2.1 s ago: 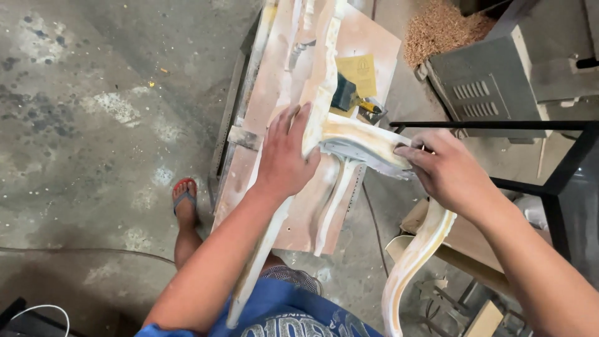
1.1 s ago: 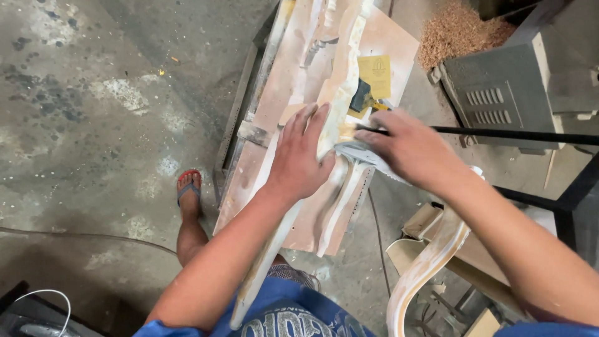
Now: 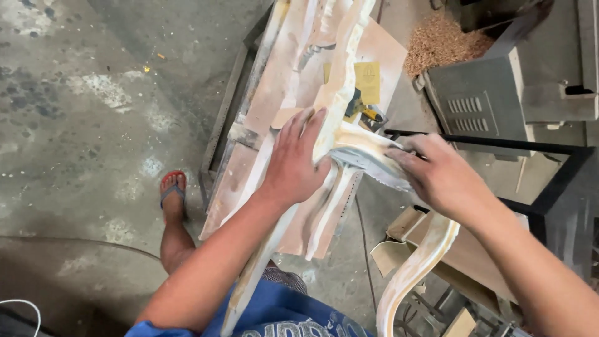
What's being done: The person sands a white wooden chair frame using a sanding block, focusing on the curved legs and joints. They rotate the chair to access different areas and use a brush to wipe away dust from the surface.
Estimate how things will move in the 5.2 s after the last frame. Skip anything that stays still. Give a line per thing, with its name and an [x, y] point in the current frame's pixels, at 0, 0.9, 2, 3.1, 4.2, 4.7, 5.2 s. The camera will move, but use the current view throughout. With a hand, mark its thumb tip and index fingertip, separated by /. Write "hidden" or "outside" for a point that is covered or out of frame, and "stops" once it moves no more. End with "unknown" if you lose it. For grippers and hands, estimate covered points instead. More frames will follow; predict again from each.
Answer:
white wooden chair frame: [365, 148] [358, 150] [385, 152] [367, 138] [350, 138] [361, 140] [368, 144]
small folded sandpaper block: [401, 147] [358, 133] [421, 167] [392, 148] [349, 136] [408, 154] [414, 162]
left hand: [326, 158]/[323, 111] [324, 157]/[324, 109] [347, 168]/[380, 166] [321, 152]/[350, 101] [319, 154]/[343, 97] stops
right hand: [399, 170]/[386, 149] [354, 146]/[347, 143] [415, 180]/[405, 168] [389, 165]/[380, 156] [345, 148]/[341, 141] [405, 174]/[388, 154] [409, 173]/[400, 165]

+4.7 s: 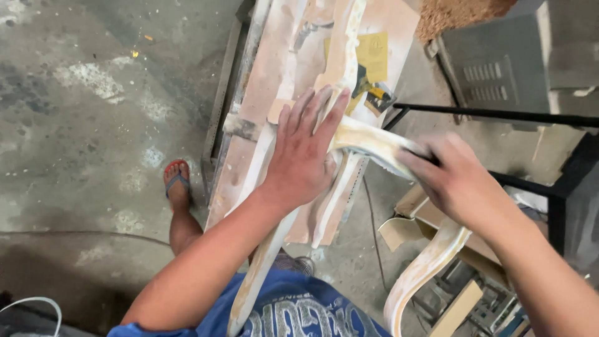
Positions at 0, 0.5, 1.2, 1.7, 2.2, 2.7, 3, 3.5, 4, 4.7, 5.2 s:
white wooden chair frame: [365, 140] [374, 144] [362, 147] [355, 144] [360, 145] [352, 150] [350, 150] [365, 146] [360, 144] [360, 142] [353, 143]
small folded sandpaper block: [419, 153] [426, 162] [368, 137] [357, 134] [385, 136] [359, 134] [355, 131] [403, 137] [385, 135] [391, 136] [363, 133]
right hand: [416, 174]/[397, 153] [420, 174]/[410, 166] [365, 148]/[360, 149] [348, 149]/[348, 145] [386, 152]/[378, 151] [361, 145]/[360, 149] [356, 145]/[353, 143] [404, 155]/[380, 139] [382, 155]/[361, 137] [405, 148]/[367, 137] [375, 154]/[345, 138]

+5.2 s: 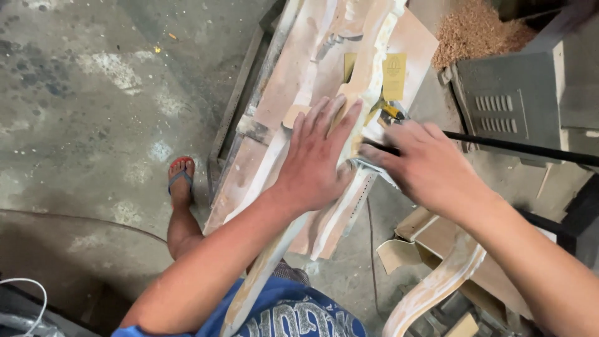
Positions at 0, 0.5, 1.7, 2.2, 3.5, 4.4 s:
small folded sandpaper block: [380, 146] [402, 152] [371, 142] [371, 143] [377, 152] [392, 148]
left hand: [348, 168]/[360, 103] [342, 167]/[364, 104] [341, 168]/[362, 106] [341, 167]/[360, 108] [334, 177]/[343, 104] [334, 175]/[342, 107]
right hand: [390, 168]/[361, 149] [401, 172]/[381, 151] [375, 163]/[360, 153] [373, 162]/[360, 151] [365, 158]/[361, 145] [375, 154]/[372, 140]

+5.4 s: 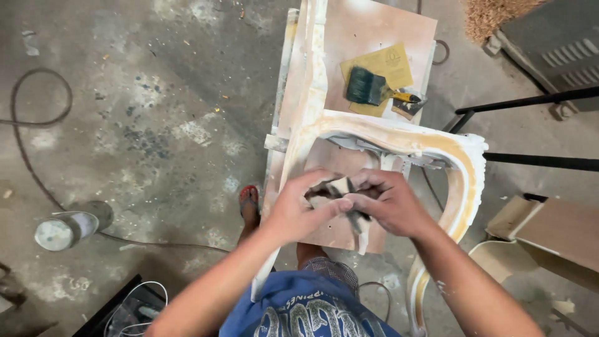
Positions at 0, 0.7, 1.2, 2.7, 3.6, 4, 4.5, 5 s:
small folded sandpaper block: [337, 190] [312, 131] [310, 120] [307, 120] [311, 120] [309, 122] [308, 123] [303, 123]
left hand: [347, 207]/[343, 181] [307, 138]/[315, 123] [296, 127]/[311, 129] [291, 131]/[306, 130] [292, 129]/[309, 129] [286, 133]/[306, 132] [289, 132]/[306, 130] [288, 136]/[301, 132]
right hand: [343, 201]/[347, 196] [471, 177]/[492, 149] [441, 180]/[470, 147] stops

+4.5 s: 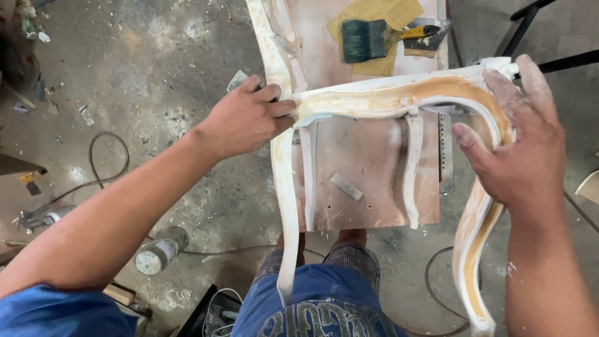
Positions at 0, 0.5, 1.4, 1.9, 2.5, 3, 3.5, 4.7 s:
small folded sandpaper block: [286, 112] [279, 116] [288, 108] [289, 108] [287, 107] [290, 104] [256, 102] [290, 111]
left hand: [268, 131]/[287, 121] [268, 135]/[281, 126] [270, 122]/[285, 119] [270, 123]/[287, 121] [272, 122]/[285, 120] [270, 119]/[289, 117] [244, 110]/[246, 102] [261, 104]/[285, 114]

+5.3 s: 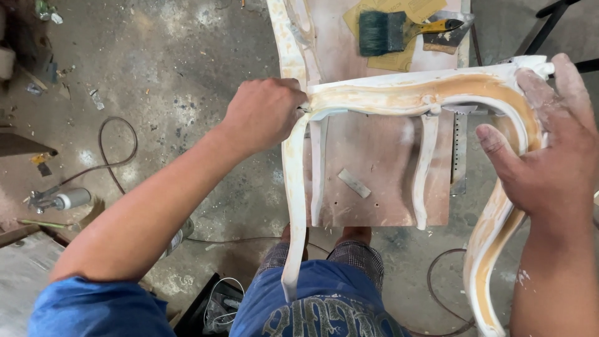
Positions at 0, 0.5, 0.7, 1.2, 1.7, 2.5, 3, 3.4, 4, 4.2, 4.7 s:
white wooden chair frame: [386, 96] [385, 97] [385, 98] [387, 97] [386, 98] [385, 98] [383, 99] [381, 98] [374, 98] [367, 100] [338, 101]
small folded sandpaper block: [301, 107] [305, 104] [304, 103] [307, 100] [307, 101] [314, 97] [313, 98] [310, 98] [285, 112] [279, 111] [273, 184]
left hand: [270, 107]/[289, 120] [289, 106]/[287, 118] [291, 105]/[289, 120] [275, 97]/[287, 119] [275, 96]/[283, 113] [302, 105]/[296, 114] [299, 98]/[291, 111] [303, 100]/[302, 111] [288, 135]/[305, 108] [286, 119]/[290, 93] [288, 182]/[294, 177]
right hand: [483, 124]/[525, 76] [484, 126]/[523, 79] [483, 127]/[524, 77] [482, 124]/[525, 77] [481, 125]/[523, 79] [485, 126]/[525, 78] [482, 125]/[524, 79] [483, 124]/[522, 79] [484, 124]/[523, 78] [484, 124]/[524, 78] [383, 197]/[384, 153]

